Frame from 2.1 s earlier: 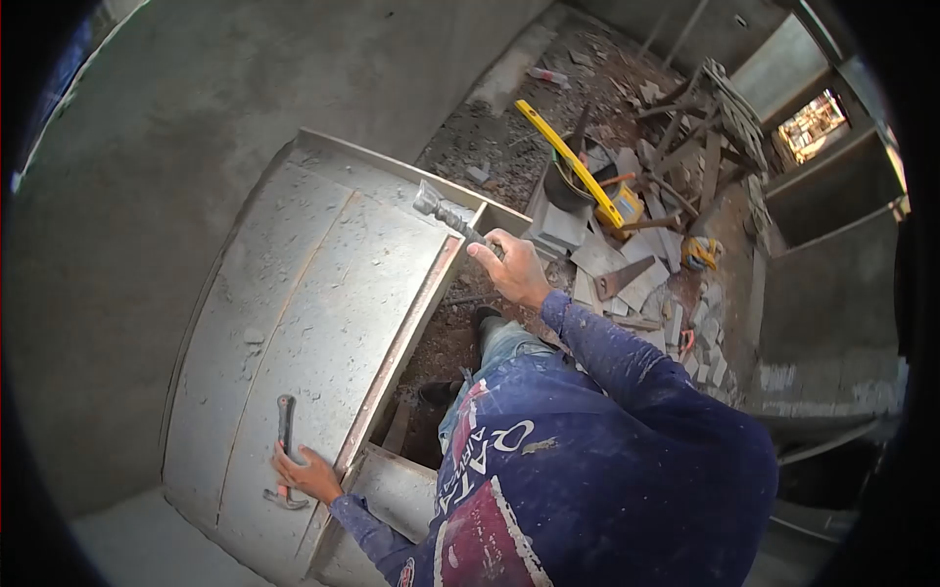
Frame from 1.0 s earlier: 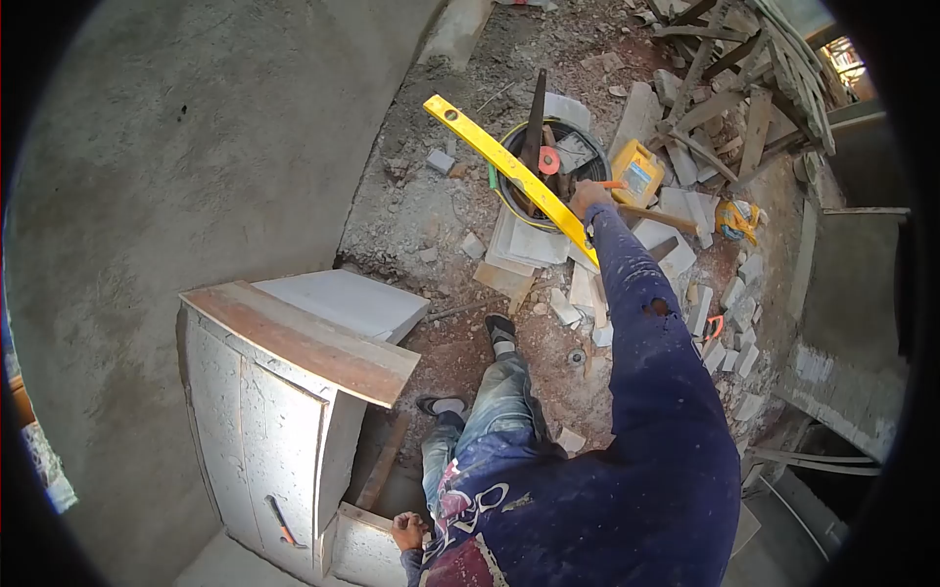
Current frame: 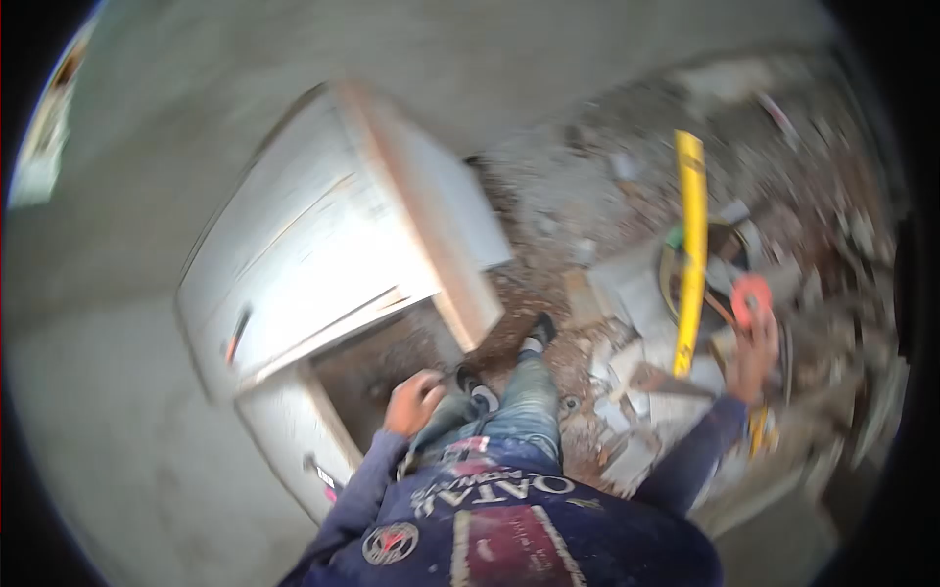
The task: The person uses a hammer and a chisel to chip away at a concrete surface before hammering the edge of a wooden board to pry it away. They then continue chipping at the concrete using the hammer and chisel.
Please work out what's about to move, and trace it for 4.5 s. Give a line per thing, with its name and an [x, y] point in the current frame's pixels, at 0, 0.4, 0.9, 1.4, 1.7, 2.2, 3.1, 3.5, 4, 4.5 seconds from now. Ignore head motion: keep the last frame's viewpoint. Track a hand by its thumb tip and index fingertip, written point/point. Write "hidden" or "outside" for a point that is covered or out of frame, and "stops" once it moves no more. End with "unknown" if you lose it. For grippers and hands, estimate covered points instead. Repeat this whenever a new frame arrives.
claw hammer with orange and black handle: [237, 338] [237, 338] [237, 338] [236, 350] [270, 296] [343, 213] [358, 194] [307, 207] [320, 200] [337, 177]
chisel with round orange hand guard: [752, 304] [383, 442] [272, 465] [213, 423] [202, 333] [297, 153] [306, 154] [303, 156] [302, 152] [303, 147]
left hand: [440, 390]/[437, 378] [406, 434]/[368, 398] [288, 462]/[281, 453] [224, 418]/[216, 412] [216, 335]/[209, 322] [308, 161]/[306, 147] [316, 161]/[311, 148] [315, 167]/[311, 151] [314, 161]/[308, 148] [313, 154]/[307, 143]
right hand: [749, 315]/[749, 305] [381, 433]/[393, 424] [249, 379]/[244, 366] [239, 348]/[245, 340] [269, 333]/[284, 326] [327, 232]/[342, 231] [345, 187]/[340, 203] [295, 210]/[296, 228] [306, 202]/[308, 220] [317, 182]/[315, 202]

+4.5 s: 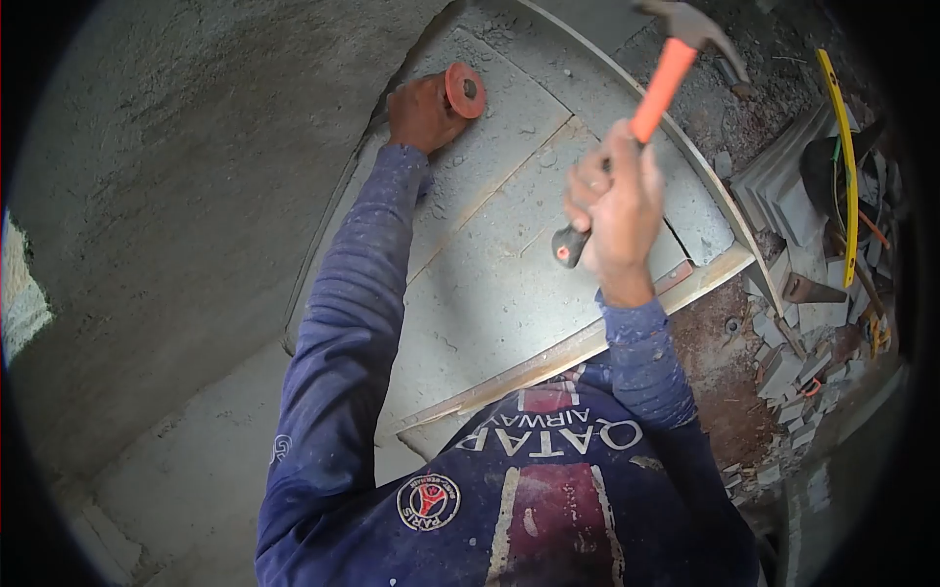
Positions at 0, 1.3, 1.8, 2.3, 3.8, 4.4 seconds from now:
claw hammer with orange and black handle: [646, 120] [574, 153] [647, 99] [705, 94] [486, 145] [552, 114]
chisel with round orange hand guard: [449, 97] [439, 100] [437, 103] [433, 95] [423, 100] [407, 111]
left hand: [472, 103]/[455, 91] [462, 104]/[442, 93] [462, 110]/[443, 97] [451, 99]/[436, 86] [442, 102]/[427, 88] [428, 116]/[412, 102]
right hand: [619, 131]/[601, 164] [555, 165]/[553, 196] [624, 116]/[609, 158] [681, 90]/[651, 123] [501, 146]/[505, 166] [538, 138]/[544, 167]

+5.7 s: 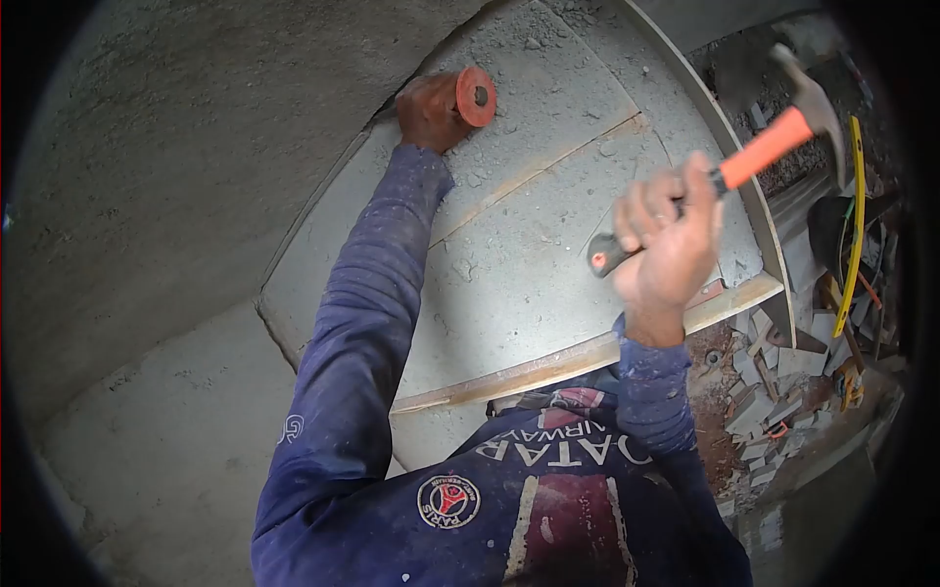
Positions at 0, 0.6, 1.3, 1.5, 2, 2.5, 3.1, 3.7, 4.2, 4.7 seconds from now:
claw hammer with orange and black handle: [734, 170] [646, 219] [676, 142] [645, 196] [516, 163] [521, 169] [752, 124] [604, 162] [554, 152] [670, 159]
chisel with round orange hand guard: [458, 98] [456, 102] [452, 97] [453, 98] [450, 93] [448, 93] [445, 90] [445, 90] [444, 90] [431, 143]
left hand: [478, 96]/[467, 87] [472, 100]/[466, 87] [472, 95]/[462, 84] [469, 98]/[460, 82] [468, 91]/[458, 80] [468, 88]/[454, 73] [463, 89]/[448, 71] [463, 89]/[450, 72] [462, 92]/[448, 74] [461, 147]/[457, 127]
right hand: [668, 162]/[654, 194] [606, 199]/[594, 225] [623, 156]/[622, 187] [599, 178]/[591, 198] [531, 173]/[536, 187] [504, 190]/[517, 201] [683, 116]/[678, 139] [578, 159]/[577, 179] [530, 170]/[533, 185] [625, 167]/[633, 194]

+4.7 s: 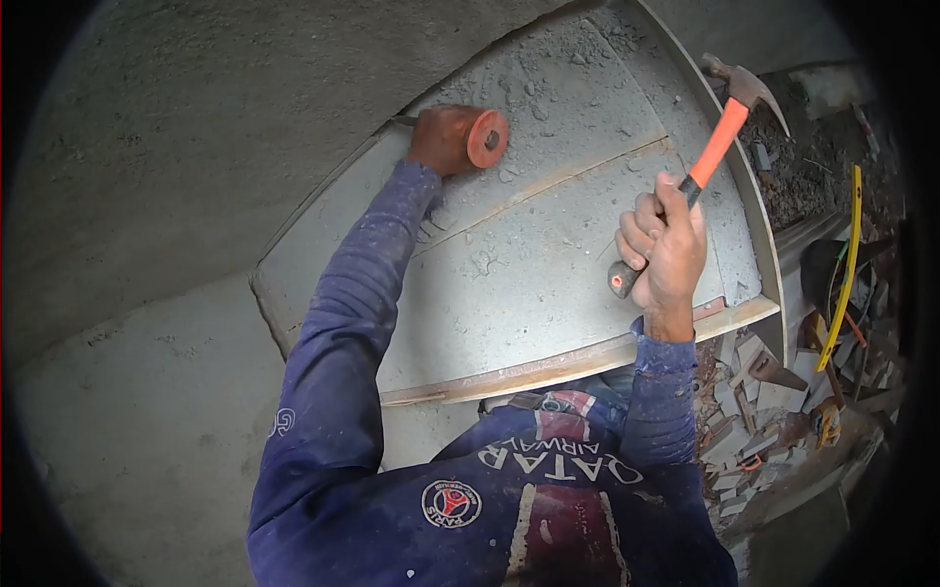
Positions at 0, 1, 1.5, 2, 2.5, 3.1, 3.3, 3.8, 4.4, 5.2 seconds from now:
claw hammer with orange and black handle: [699, 176] [589, 202] [688, 182] [731, 189] [735, 202] [502, 190] [654, 154] [686, 151] [683, 216] [710, 151]
chisel with round orange hand guard: [468, 135] [470, 128] [471, 112] [469, 110] [467, 104] [461, 103] [460, 105] [455, 109] stops
left hand: [496, 144]/[497, 124] [490, 129]/[487, 112] [492, 117]/[485, 102] [489, 113]/[477, 95] [488, 110]/[476, 89] [483, 108]/[472, 89] [482, 108]/[470, 90] [477, 113]/[464, 98] stops
right hand: [660, 177]/[664, 202] [545, 210]/[551, 240] [616, 170]/[615, 199] [665, 156]/[652, 191] [664, 156]/[650, 191] [498, 197]/[505, 214] [582, 166]/[590, 194] [613, 149]/[617, 183] [596, 163]/[591, 192] [615, 144]/[615, 167]

